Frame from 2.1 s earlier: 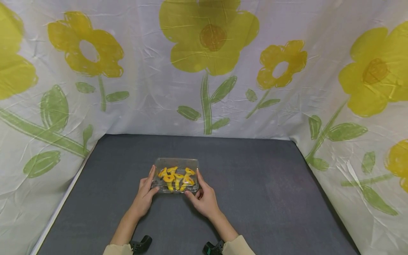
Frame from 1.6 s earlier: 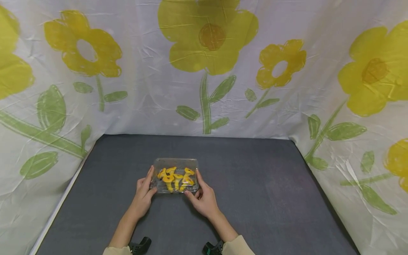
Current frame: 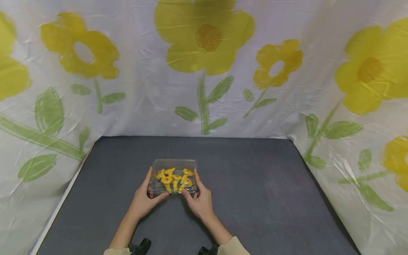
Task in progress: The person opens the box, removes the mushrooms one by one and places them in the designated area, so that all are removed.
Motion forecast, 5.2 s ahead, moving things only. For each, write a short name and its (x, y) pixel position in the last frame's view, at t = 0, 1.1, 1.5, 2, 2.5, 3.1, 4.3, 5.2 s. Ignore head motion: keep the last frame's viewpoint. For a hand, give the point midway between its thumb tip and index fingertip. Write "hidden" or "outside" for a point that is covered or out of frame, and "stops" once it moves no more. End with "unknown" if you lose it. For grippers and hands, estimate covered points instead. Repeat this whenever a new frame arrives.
right hand: (186, 179) (189, 177) (189, 177) (189, 180) (189, 187) (191, 185) (192, 154) (191, 135)

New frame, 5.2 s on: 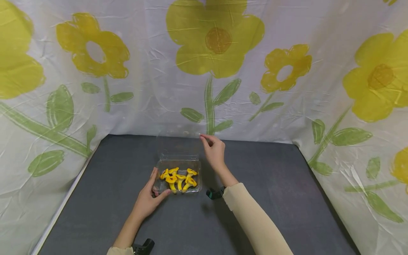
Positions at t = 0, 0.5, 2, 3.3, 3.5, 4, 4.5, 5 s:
right hand: (197, 136) (196, 139) (197, 146) (191, 169) (191, 171) (187, 171) stops

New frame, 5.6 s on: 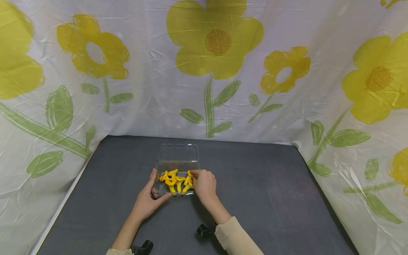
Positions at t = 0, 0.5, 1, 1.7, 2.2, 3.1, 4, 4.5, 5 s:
yellow chanterelle mushroom: (189, 176) (188, 174) (189, 170) (209, 163) (213, 165) (213, 164) (207, 165) stops
right hand: (188, 173) (187, 170) (190, 166) (209, 159) (212, 162) stops

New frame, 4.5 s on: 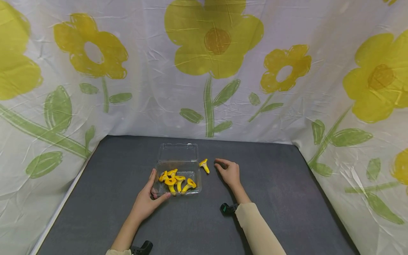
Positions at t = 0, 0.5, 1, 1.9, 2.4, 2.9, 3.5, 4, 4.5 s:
right hand: (212, 161) (213, 160) (211, 163) (193, 175) (187, 180) (186, 181) (186, 181) (187, 179) (192, 175)

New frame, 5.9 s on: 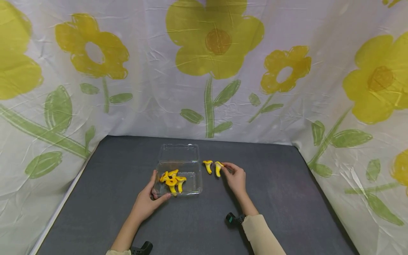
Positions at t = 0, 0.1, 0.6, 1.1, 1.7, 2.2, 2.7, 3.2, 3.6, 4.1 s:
right hand: (217, 165) (218, 164) (217, 162) (217, 162) (218, 163) (218, 162) (215, 164) (200, 166) (188, 166) (182, 169)

